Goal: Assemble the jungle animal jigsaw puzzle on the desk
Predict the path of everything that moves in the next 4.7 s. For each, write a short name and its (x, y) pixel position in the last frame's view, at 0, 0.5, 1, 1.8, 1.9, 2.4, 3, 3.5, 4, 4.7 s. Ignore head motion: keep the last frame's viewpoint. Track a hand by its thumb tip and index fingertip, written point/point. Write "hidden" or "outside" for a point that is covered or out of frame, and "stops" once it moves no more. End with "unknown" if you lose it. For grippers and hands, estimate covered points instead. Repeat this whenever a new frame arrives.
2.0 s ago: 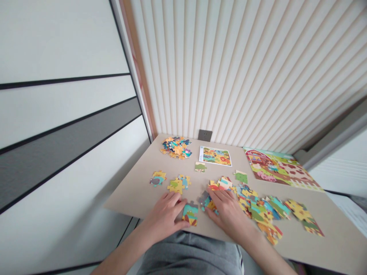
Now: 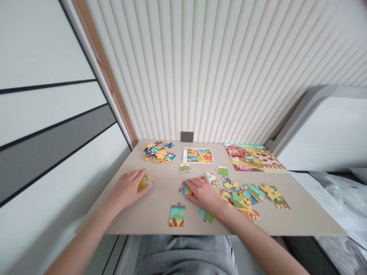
orange and yellow grass puzzle piece: hidden hidden hidden hidden hidden hidden (246, 204) (246, 204) (246, 199) (253, 189)
red and yellow lion face puzzle piece: (188, 190) (190, 189) (189, 189) (185, 187) (184, 186) (182, 185) (160, 179) (146, 179) hidden hidden
pink, teal and cream puzzle piece: (210, 178) (208, 180) (205, 183) (220, 182) (243, 182) (293, 199) (305, 195) stops
left hand: (149, 184)/(147, 170) (191, 196)/(195, 183) (189, 195)/(193, 182) (185, 191)/(188, 179) (184, 191)/(187, 180) (179, 190)/(183, 178) (155, 185)/(158, 178) (134, 183)/(141, 183) unknown
right hand: (187, 197)/(184, 184) (209, 186)/(208, 179) (209, 190)/(206, 175) (224, 191)/(222, 176) (244, 191)/(244, 176) (289, 203)/(297, 196) (252, 203)/(246, 190) (256, 202)/(251, 191) (246, 206)/(243, 192) (257, 197)/(255, 186)

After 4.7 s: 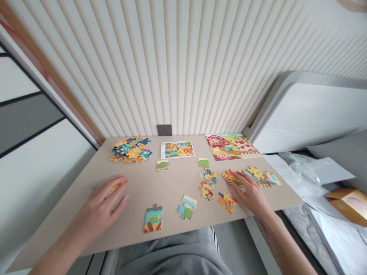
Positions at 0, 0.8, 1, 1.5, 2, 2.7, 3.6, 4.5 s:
blue and green puzzle piece with cream edge: (187, 207) (187, 196) (187, 187) stops
orange and yellow grass puzzle piece: (231, 177) (231, 177) (231, 177) (230, 177) (224, 181) (203, 212) stops
orange tiger puzzle piece: (228, 202) (226, 199) (224, 192) (227, 189) stops
left hand: (126, 197)/(131, 184) (198, 234)/(199, 214) (202, 223)/(200, 203) (200, 222)/(201, 208) (199, 221)/(200, 207) (196, 223)/(199, 209) (193, 221)/(199, 211) (193, 221)/(198, 211)
right hand: (234, 184)/(232, 174) (232, 211)/(231, 195) (231, 202)/(229, 189) (231, 182)/(231, 173) (227, 187)/(226, 171) (212, 221)/(204, 199) (214, 195)/(211, 188) (248, 184)/(244, 175)

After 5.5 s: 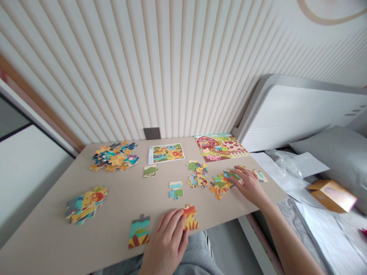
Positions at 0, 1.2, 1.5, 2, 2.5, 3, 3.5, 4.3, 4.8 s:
orange tiger puzzle piece: (218, 190) (218, 190) (218, 190) (210, 187) (214, 188) (217, 190) stops
yellow and red giraffe puzzle piece: hidden (200, 182) (200, 182) (200, 182) (206, 180) (212, 171) (208, 170) stops
right hand: (232, 178)/(229, 172) (223, 166)/(219, 160) (227, 168)/(224, 163) (205, 191)/(203, 176) (212, 185)/(209, 171) (217, 177)/(216, 165) (216, 177)/(214, 168) (236, 182)/(242, 179) (239, 187)/(244, 183)

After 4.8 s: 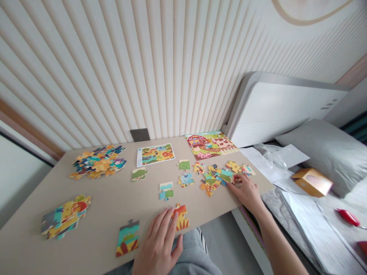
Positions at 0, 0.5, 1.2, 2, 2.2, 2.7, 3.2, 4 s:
orange lion body puzzle piece: hidden hidden hidden hidden hidden (228, 177) (213, 198) (198, 208)
orange tiger puzzle piece: (208, 187) (208, 187) (208, 187) (208, 187) (208, 187) (208, 187) (208, 187) (216, 186)
left hand: (177, 233)/(179, 214) (177, 233)/(179, 213) (178, 233)/(179, 213) (178, 232)/(179, 213) (178, 232)/(179, 212) (177, 232)/(179, 212) (175, 231)/(178, 212) (133, 226)/(141, 211)
right hand: (229, 182)/(234, 178) (243, 175)/(248, 165) (220, 179)/(216, 169) (219, 185)/(217, 171) (219, 185)/(215, 170) (224, 183)/(227, 174) (216, 206)/(212, 188) (215, 189)/(210, 182)

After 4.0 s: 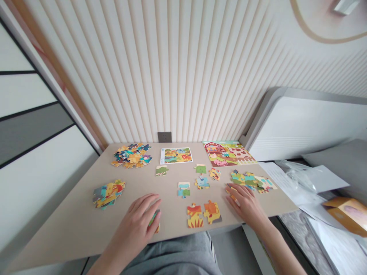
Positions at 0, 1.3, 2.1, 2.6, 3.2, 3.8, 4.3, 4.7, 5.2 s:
blue and green puzzle piece with cream edge: (183, 189) (158, 185) (145, 187) stops
light blue elephant puzzle piece: (202, 183) (215, 184) stops
left hand: (157, 212)/(164, 201) (158, 192)/(161, 178) (145, 193)/(148, 180) (146, 191)/(148, 179) (203, 245)/(206, 223) (202, 242)/(206, 222) (202, 243)/(206, 223) (201, 243)/(206, 223) (198, 239)/(205, 223)
right hand: (230, 197)/(225, 189) (220, 190)/(216, 183) (201, 223)/(195, 206) (205, 223)/(198, 205) (216, 220)/(210, 203) (217, 219)/(210, 204) (215, 221)/(209, 213) (215, 221)/(208, 216) (214, 222)/(206, 218)

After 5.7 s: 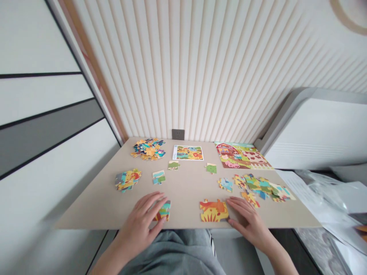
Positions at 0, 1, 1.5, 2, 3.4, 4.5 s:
teal crocodile puzzle piece: (163, 211) (164, 209) (164, 209) (164, 209) (166, 204) (168, 202)
blue and green puzzle piece with cream edge: (159, 177) (159, 177) (159, 177) (159, 177) (159, 177) (171, 174)
orange and yellow grass puzzle piece: (207, 212) (207, 212) (207, 212) (207, 212) (206, 206) (204, 202)
orange lion body puzzle piece: (221, 211) (222, 213) (222, 213) (222, 213) (219, 206) (217, 202)
green foliage puzzle piece: (211, 168) (211, 169) (206, 163) (202, 156) stops
left hand: (162, 218)/(170, 201) (172, 170)/(175, 163) (180, 159)/(181, 155) (176, 163)/(179, 155) (158, 212)/(172, 196) (168, 179)/(172, 165)
right hand: (230, 220)/(226, 202) (210, 171)/(208, 166) (198, 162)/(197, 157) (205, 163)/(202, 156) (217, 215)/(209, 205) (217, 184)/(212, 177)

